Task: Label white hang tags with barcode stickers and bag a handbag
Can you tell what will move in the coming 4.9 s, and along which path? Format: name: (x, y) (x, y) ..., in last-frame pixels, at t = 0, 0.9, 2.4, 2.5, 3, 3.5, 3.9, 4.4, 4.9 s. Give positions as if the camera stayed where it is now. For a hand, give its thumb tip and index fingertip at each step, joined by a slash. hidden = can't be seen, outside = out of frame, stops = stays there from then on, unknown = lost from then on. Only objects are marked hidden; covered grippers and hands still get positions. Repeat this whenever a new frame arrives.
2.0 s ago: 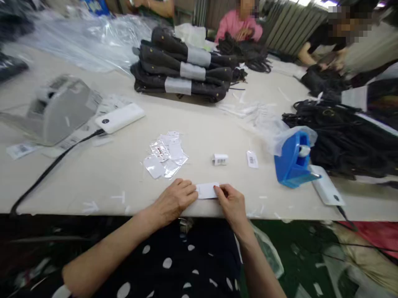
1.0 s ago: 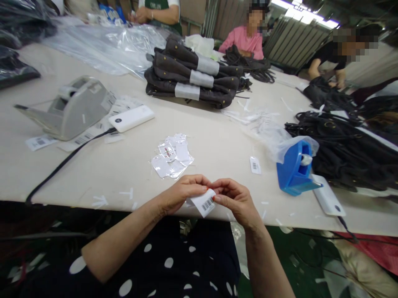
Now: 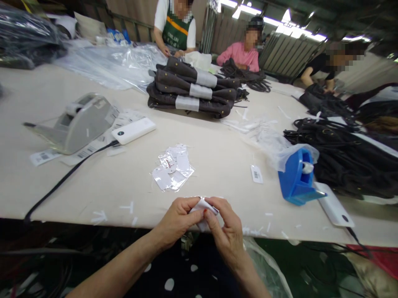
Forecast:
curled strip of barcode stickers: (203, 212) (209, 210) (215, 156) stops
single barcode sticker: hidden hidden (231, 226) (228, 214) (219, 216) (219, 216) (217, 205) stops
left hand: (208, 212)/(212, 213) (212, 214)/(210, 222) (229, 218)/(225, 217) (225, 206)/(220, 207) (213, 211)/(218, 215) (213, 206)/(216, 203) (202, 217)/(210, 213) stops
right hand: (209, 214)/(206, 202) (221, 204)/(215, 212) (237, 221)/(226, 200) (243, 210)/(231, 201) (226, 215)/(220, 210) (222, 216)/(222, 221) (227, 204)/(226, 209) (221, 202)/(220, 209) (220, 202)/(219, 209)

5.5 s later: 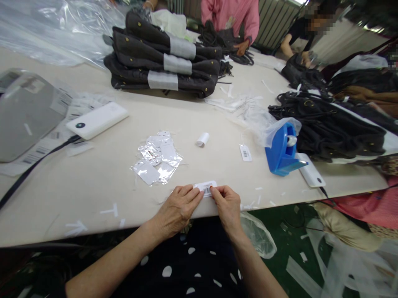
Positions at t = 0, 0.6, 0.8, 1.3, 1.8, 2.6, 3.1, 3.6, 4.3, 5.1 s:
white hang tag in clear sleeve: (206, 189) (207, 188) (205, 187) (205, 189) (205, 190) (188, 197) (195, 200) (236, 161) (245, 153) (245, 153)
single barcode sticker: (206, 190) (207, 190) (207, 190) (207, 190) (206, 190) (187, 199) (192, 201) (237, 162) (245, 154) (245, 154)
sleeved hang tag with red print: (150, 152) (150, 152) (150, 152) (150, 152) (150, 152) (150, 152) (150, 152) (150, 152) (147, 150) (144, 137)
left hand: (193, 205)/(205, 194) (192, 205)/(205, 194) (194, 204)/(204, 197) (195, 203)/(205, 194) (195, 203)/(196, 183) (187, 207)/(184, 193) (189, 204)/(194, 197) (185, 179)/(185, 161) (150, 156)/(143, 148) (131, 131)/(126, 133)
right hand: (213, 187)/(212, 194) (215, 188)/(217, 191) (206, 201)/(202, 188) (208, 204)/(204, 191) (211, 196)/(217, 184) (201, 201)/(197, 192) (200, 203)/(201, 188) (247, 163)/(243, 163) (240, 175)/(241, 170) (227, 177)/(228, 170)

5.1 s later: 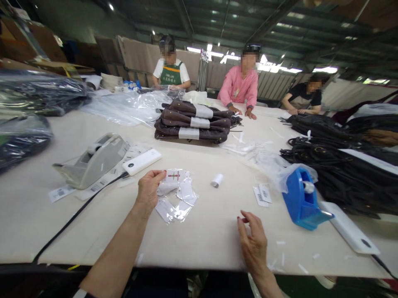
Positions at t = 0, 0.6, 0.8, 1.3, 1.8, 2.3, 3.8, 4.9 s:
sleeved hang tag with red print: (173, 176) (192, 190) (201, 193) (204, 207) (212, 206) (220, 212) (229, 225) (227, 225)
left hand: (167, 172)/(162, 173) (182, 188)/(179, 186) (173, 194)/(172, 186) (202, 212)/(202, 217) (211, 208)/(210, 213) (223, 212)/(221, 214) (227, 226)/(222, 224) (220, 217)/(216, 227)
right hand: (242, 221)/(242, 213) (199, 189)/(199, 188) (207, 190)/(206, 190) (211, 200)/(211, 202) (224, 201)/(220, 206) (235, 212)/(231, 218) (242, 222)/(235, 216) (237, 218)/(233, 227)

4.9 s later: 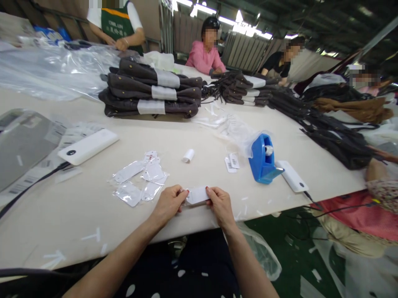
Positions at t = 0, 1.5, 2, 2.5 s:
sleeved hang tag with red print: (198, 195) (211, 124) hidden hidden
right hand: (206, 188)/(204, 196) (210, 121)/(210, 123) (199, 54)/(195, 59) (191, 155)/(185, 149)

